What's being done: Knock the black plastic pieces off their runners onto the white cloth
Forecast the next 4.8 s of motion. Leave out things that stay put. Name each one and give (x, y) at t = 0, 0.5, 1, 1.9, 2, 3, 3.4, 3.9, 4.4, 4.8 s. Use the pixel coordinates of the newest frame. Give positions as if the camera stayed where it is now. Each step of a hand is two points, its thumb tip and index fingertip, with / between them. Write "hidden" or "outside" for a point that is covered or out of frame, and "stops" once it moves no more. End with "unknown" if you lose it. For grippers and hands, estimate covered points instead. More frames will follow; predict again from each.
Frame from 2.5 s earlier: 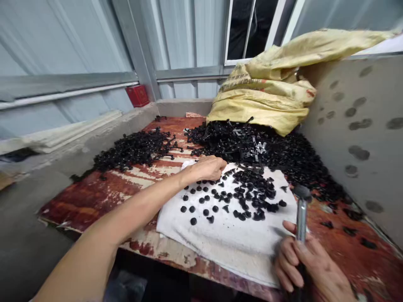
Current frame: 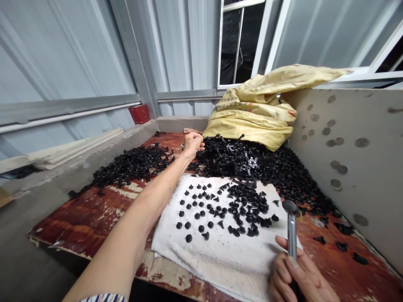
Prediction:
small mallet with yellow and black head: hidden (302, 272) (310, 284) (292, 270) (290, 267) (288, 264) stops
black plastic cross-armed linkage: (201, 147) (269, 264) (271, 259) (166, 246) stops
left hand: (206, 141)/(206, 140) (255, 234)/(258, 235) (281, 241)/(271, 250) (179, 224)/(169, 237) (179, 225)/(169, 238) (175, 226)/(166, 244) stops

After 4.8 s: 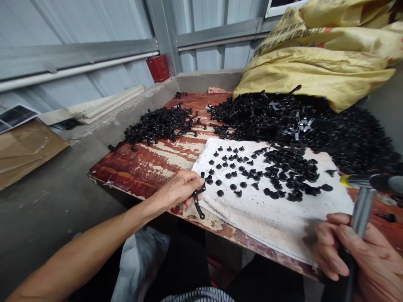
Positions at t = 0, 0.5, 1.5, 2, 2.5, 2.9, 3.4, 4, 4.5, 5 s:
small mallet with yellow and black head: (358, 229) (342, 233) (273, 196) (249, 184) (225, 201) (238, 205) (269, 214) (270, 212) (270, 212) (262, 213)
black plastic cross-armed linkage: (197, 194) (198, 192) (197, 194) (196, 196) (210, 214) (203, 212) (205, 194) stops
left hand: (209, 180)/(199, 194) (210, 180)/(198, 191) (202, 182)/(195, 193) (202, 182)/(197, 192) (214, 213)/(201, 227) (213, 213)/(209, 206) (214, 190)/(203, 190) (216, 189)/(206, 189) (214, 188)/(206, 189) (215, 190)/(209, 191)
right hand: (329, 224)/(330, 219) (338, 218)/(312, 213) unknown

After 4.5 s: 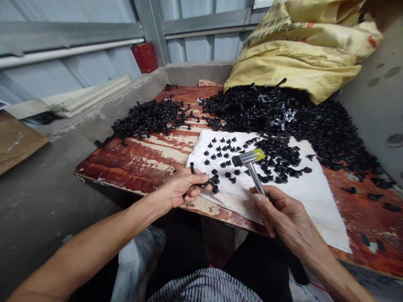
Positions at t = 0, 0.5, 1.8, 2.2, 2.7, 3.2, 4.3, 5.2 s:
small mallet with yellow and black head: (261, 193) (254, 195) (241, 192) (267, 194) (271, 191) (270, 190) (241, 179) (241, 188)
black plastic cross-armed linkage: (203, 182) (203, 181) (205, 179) (208, 184) (210, 186) (209, 185) (207, 185) (218, 204)
left hand: (210, 177)/(202, 178) (210, 178)/(205, 180) (207, 175)/(204, 178) (210, 184)/(208, 182) (213, 174)/(204, 183) (215, 173)/(204, 183) (208, 173)/(202, 182) (222, 189)/(208, 199)
right hand: (253, 191)/(248, 195) (257, 202)/(245, 180) (256, 206)/(239, 178) (269, 193)/(259, 175) (271, 188)/(261, 175) (270, 189)/(261, 174) (255, 193)/(236, 164) (232, 188)/(237, 199)

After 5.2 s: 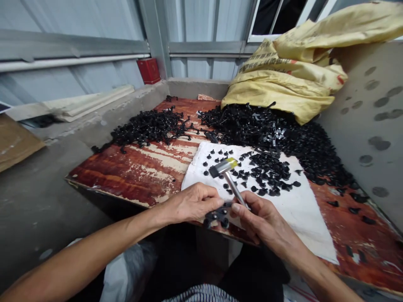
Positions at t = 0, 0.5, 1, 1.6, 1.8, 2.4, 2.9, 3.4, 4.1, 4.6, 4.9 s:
small mallet with yellow and black head: (241, 200) (245, 211) (270, 202) (274, 205) (275, 205) (266, 206) (269, 204) (268, 204) (268, 204) (271, 199) (261, 196)
black plastic cross-armed linkage: (219, 215) (221, 206) (222, 199) (225, 197) (224, 197) (220, 193) stops
left hand: (222, 200)/(209, 210) (225, 198)/(221, 209) (226, 191)/(222, 198) (232, 191)/(222, 198) (231, 191)/(222, 198) (227, 189)/(218, 193) (227, 189)/(217, 193) (226, 188)/(215, 196) stops
right hand: (232, 200)/(236, 210) (236, 211)/(234, 217) (264, 199)/(262, 209) (268, 199)/(267, 210) (269, 199)/(268, 210) (264, 201)/(257, 208) (268, 201)/(260, 207) (267, 200)/(257, 202) (266, 201)/(257, 202) (273, 208)/(258, 182) (273, 213)/(252, 185)

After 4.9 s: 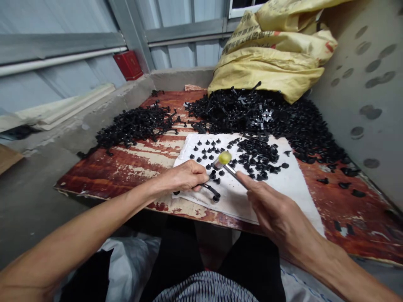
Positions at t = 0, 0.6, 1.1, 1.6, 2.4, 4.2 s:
right hand: (255, 199)/(233, 172) (255, 198)/(241, 168) (251, 195)/(236, 170) (251, 194)/(238, 170) (251, 195)/(238, 172) (249, 195)/(232, 173)

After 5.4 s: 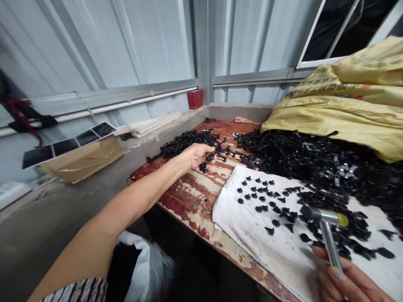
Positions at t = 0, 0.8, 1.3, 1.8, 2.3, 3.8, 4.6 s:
small mallet with yellow and black head: hidden hidden (385, 295) outside outside (317, 271) (358, 294)
black plastic cross-armed linkage: hidden hidden (345, 262) (323, 271) (327, 298) (253, 236) (261, 227)
left hand: (212, 148)/(212, 149) (253, 147)/(255, 144) (327, 250)/(322, 249) (318, 288)/(323, 278) (332, 297)/(318, 292) (265, 236)/(251, 227) (270, 226)/(265, 222)

